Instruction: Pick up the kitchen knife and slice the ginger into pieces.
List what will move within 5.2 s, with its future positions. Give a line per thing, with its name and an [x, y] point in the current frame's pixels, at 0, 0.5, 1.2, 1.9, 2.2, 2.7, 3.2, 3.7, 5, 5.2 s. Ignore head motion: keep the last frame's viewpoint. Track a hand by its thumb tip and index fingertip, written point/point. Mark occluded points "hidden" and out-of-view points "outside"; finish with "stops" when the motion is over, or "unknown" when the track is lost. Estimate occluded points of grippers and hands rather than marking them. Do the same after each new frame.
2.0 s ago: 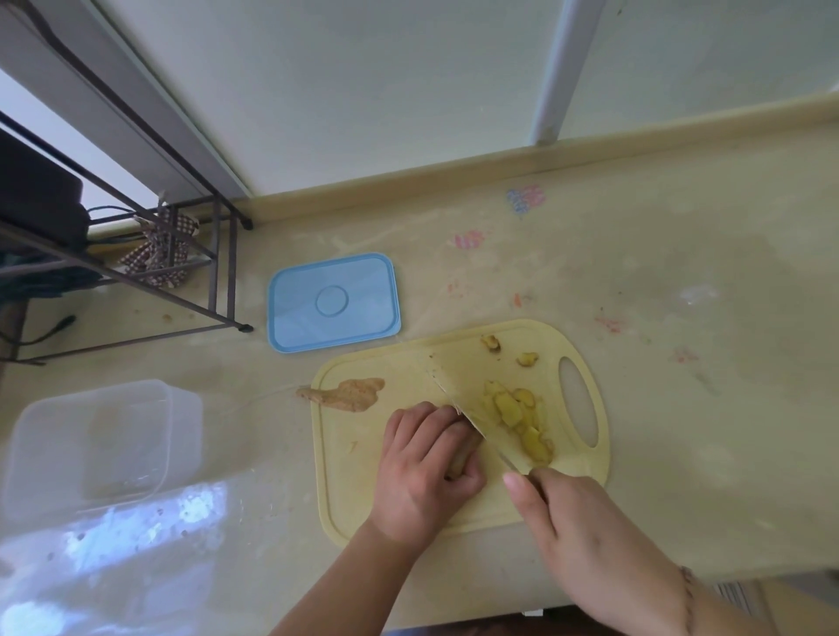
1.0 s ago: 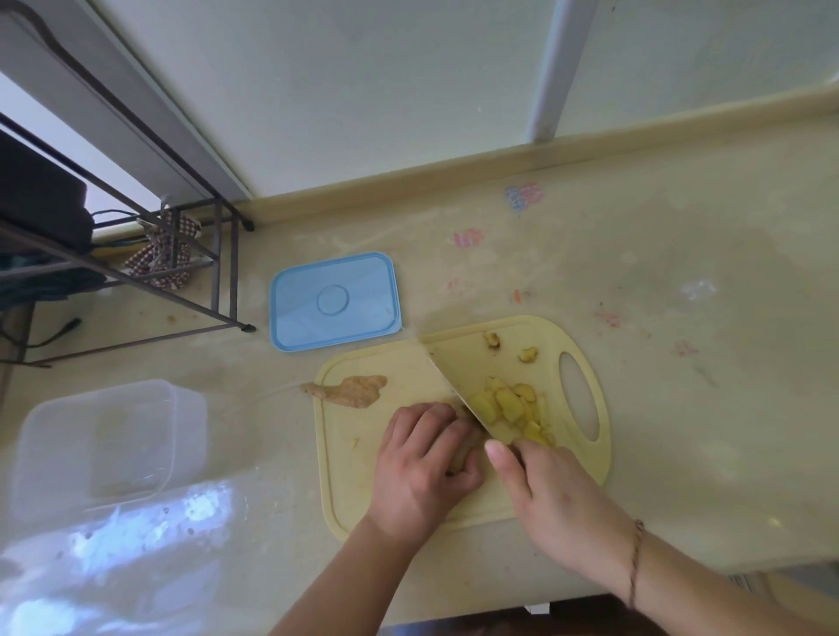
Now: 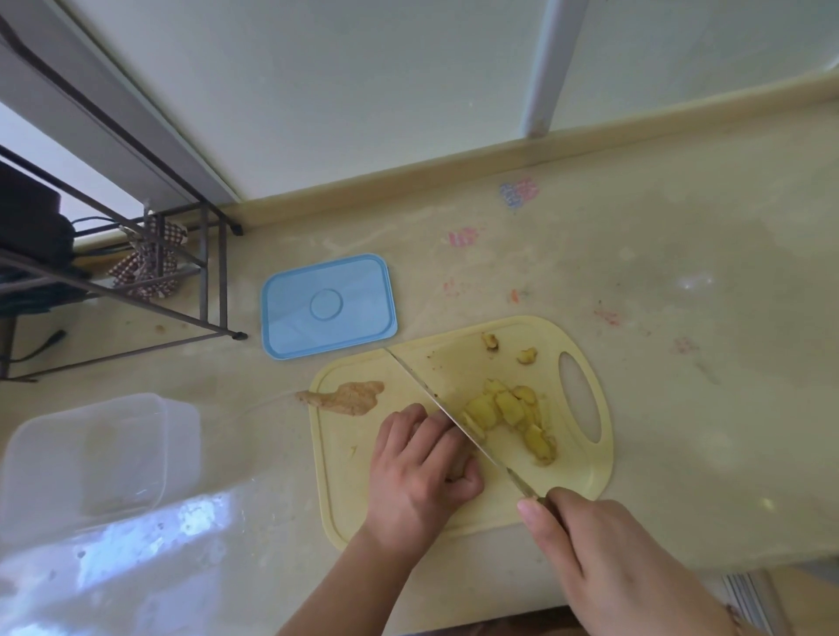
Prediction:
steel cleaver with wooden handle: [469, 434] [483, 439] [465, 395] [471, 432] [467, 419] [458, 409] [489, 399] [477, 441] [508, 365] [528, 368]
large ginger root piece: [458, 459] [459, 458] [460, 460] [458, 461] [459, 456] [459, 462] [463, 463] [457, 464] [431, 440] [431, 440]
left hand: [465, 441]/[464, 431] [462, 443]/[462, 430] [464, 444]/[460, 432] [458, 442]/[461, 433] [460, 441]/[462, 431] [466, 439]/[460, 433] [470, 453]/[464, 437] [457, 449]/[462, 438] [453, 423]/[452, 400] [432, 369]/[487, 371]
right hand: [542, 513]/[564, 547] [539, 503]/[564, 545] [514, 441]/[529, 494] [542, 504]/[565, 549] [525, 489]/[540, 532] [485, 441]/[482, 481] [540, 455]/[570, 517] [541, 514]/[564, 558] [567, 403]/[573, 478] [593, 404]/[592, 480]

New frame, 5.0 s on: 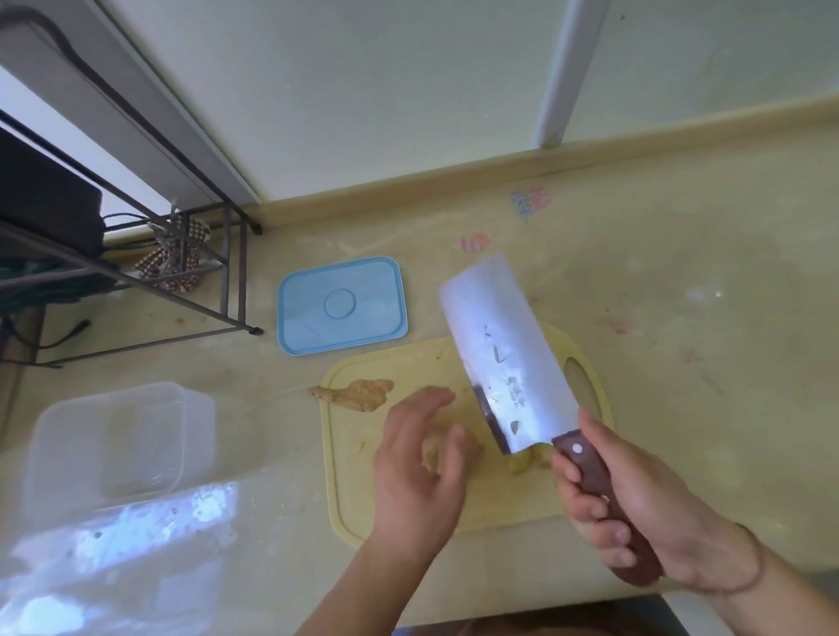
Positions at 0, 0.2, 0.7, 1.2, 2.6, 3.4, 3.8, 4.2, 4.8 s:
steel cleaver with wooden handle: [515, 367] [535, 371] [581, 356] [644, 352] [522, 463] [486, 446] [483, 445] [478, 435] [485, 400]
large ginger root piece: [435, 446] [435, 446] [435, 446] [435, 446] [449, 455] [456, 458] stops
small bunch of ginger slices: hidden [526, 463] [525, 439] [529, 408] stops
left hand: [460, 421]/[460, 399] [442, 368]/[494, 373] [527, 442]/[527, 402] [501, 402]/[529, 361] [457, 460]/[448, 431] [462, 449]/[459, 435] [463, 447]/[459, 438] [465, 447]/[459, 435] [469, 460]/[457, 439]
right hand: [572, 406]/[575, 478] [596, 407]/[594, 481] [631, 397]/[616, 459] [724, 410]/[697, 489] [585, 508]/[608, 569] [544, 513]/[569, 567] [550, 526]/[557, 565] [534, 497]/[554, 549] [535, 456]/[554, 509]

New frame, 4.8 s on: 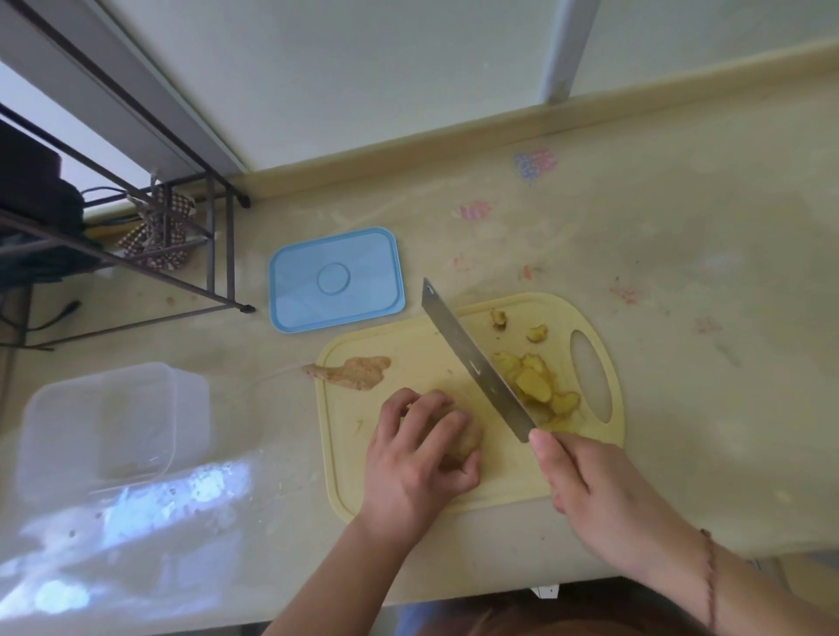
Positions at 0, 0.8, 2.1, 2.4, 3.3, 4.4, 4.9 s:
steel cleaver with wooden handle: [485, 375] [462, 401] [475, 407] [468, 394] [468, 411] stops
right hand: [537, 434]/[559, 487] [516, 458]/[546, 510] [533, 464]/[561, 521] [524, 451]/[553, 510] [531, 476]/[562, 525] [523, 476]/[557, 528] [527, 470]/[561, 526]

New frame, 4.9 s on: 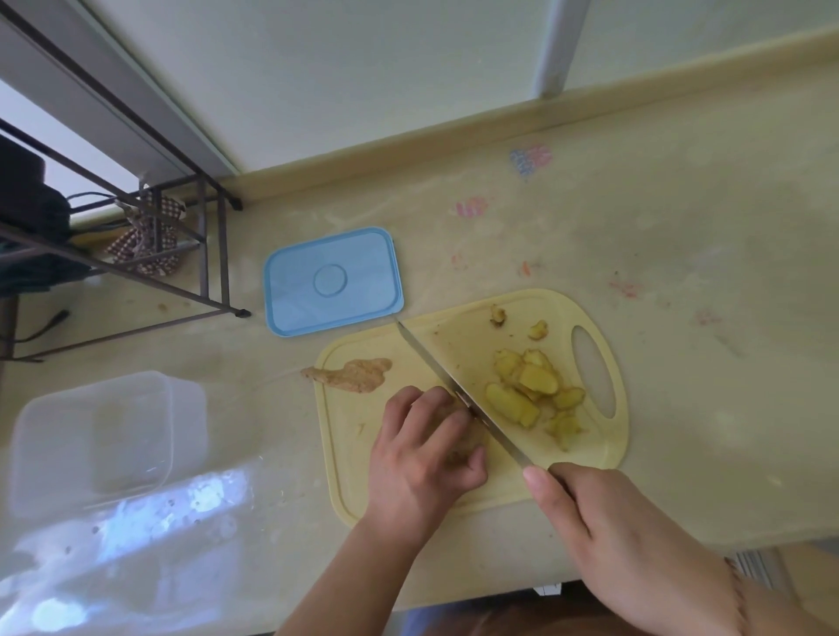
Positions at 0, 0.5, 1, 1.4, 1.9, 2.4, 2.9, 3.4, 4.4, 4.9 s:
steel cleaver with wooden handle: [472, 407] [468, 371] [467, 412] [464, 403] [478, 356] [530, 313] [607, 310] [624, 323] [481, 415] [485, 430]
oval yellow ginger slice: hidden hidden hidden hidden hidden [529, 418] [505, 397] [510, 366] stops
left hand: [470, 430]/[460, 416] [473, 435]/[459, 422] [469, 433]/[462, 420] [471, 431]/[462, 418] [477, 446]/[439, 404] [461, 352]/[521, 357] [486, 392]/[484, 366] [493, 383]/[493, 356] [475, 444]/[457, 419] [472, 439]/[462, 418]
right hand: [537, 470]/[572, 524] [524, 423]/[546, 477] [533, 484]/[560, 526] [520, 466]/[549, 518] [531, 398]/[555, 459] [615, 360]/[599, 446] [691, 363]/[664, 444] [706, 389]/[673, 473] [544, 475]/[575, 525] [552, 500]/[572, 540]

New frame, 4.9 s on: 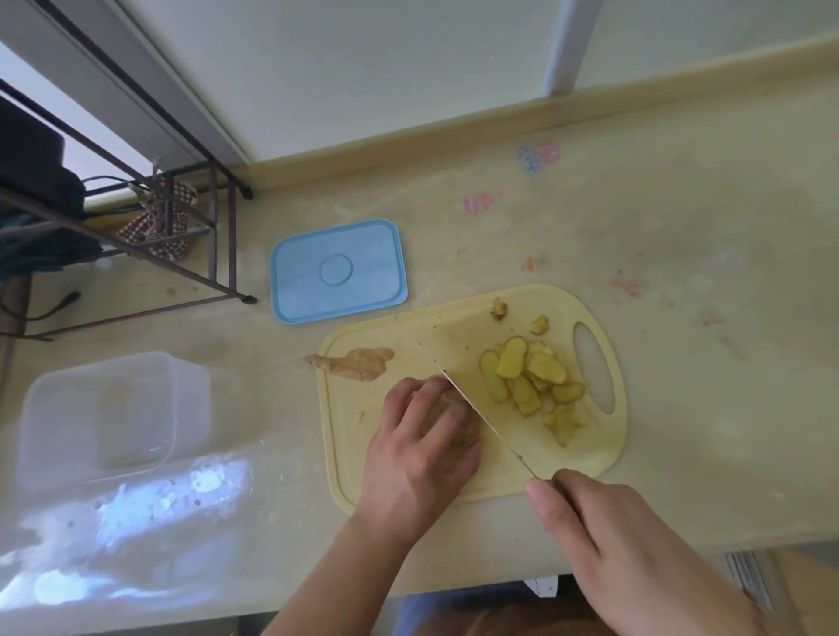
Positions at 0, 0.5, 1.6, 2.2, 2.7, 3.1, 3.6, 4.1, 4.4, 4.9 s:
steel cleaver with wooden handle: [482, 417] [469, 401] [445, 366] [463, 387] [469, 398] [463, 392] [468, 401] [465, 400] [466, 398] [472, 405]
right hand: [546, 485]/[566, 528] [523, 464]/[547, 512] [495, 432]/[512, 476] [522, 458]/[555, 510] [525, 464]/[553, 516] [517, 450]/[545, 502] [533, 477]/[559, 527] [530, 479]/[555, 523] [527, 459]/[555, 519] [529, 465]/[553, 516]

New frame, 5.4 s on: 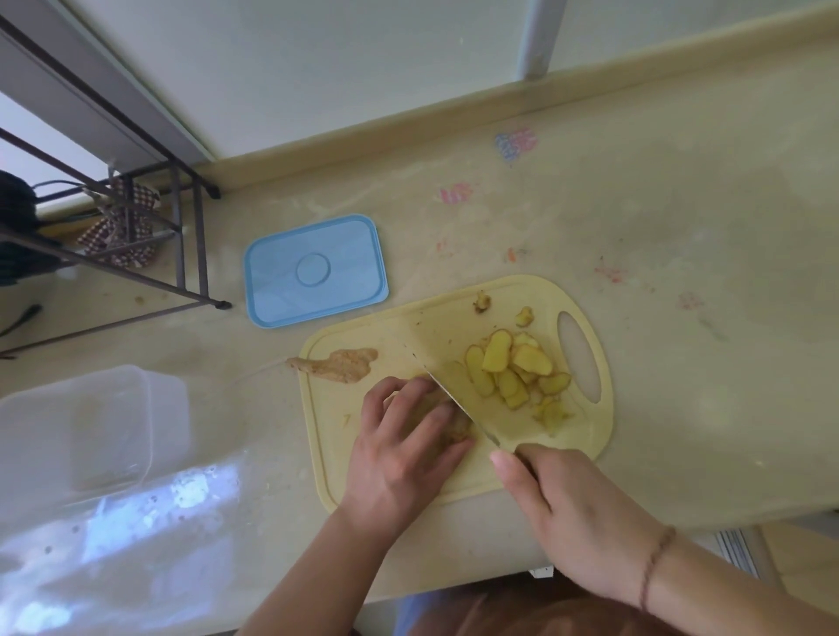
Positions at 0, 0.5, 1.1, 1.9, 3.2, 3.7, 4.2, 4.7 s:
steel cleaver with wooden handle: [456, 401] [447, 350] [519, 282] [588, 251] [444, 399] [448, 408] [437, 393] [442, 399]
long yellow ginger slice: hidden hidden [519, 371] [482, 355] stops
left hand: [464, 424]/[447, 407] [463, 426]/[444, 411] [469, 367]/[473, 352] [496, 391]/[476, 378] [453, 420]/[441, 405] stops
right hand: [500, 452]/[528, 501] [503, 382]/[532, 443] [585, 315]/[585, 391] [661, 303]/[640, 394] [511, 450]/[553, 505] [508, 472]/[549, 509] [502, 449]/[535, 497] [512, 461]/[542, 506]

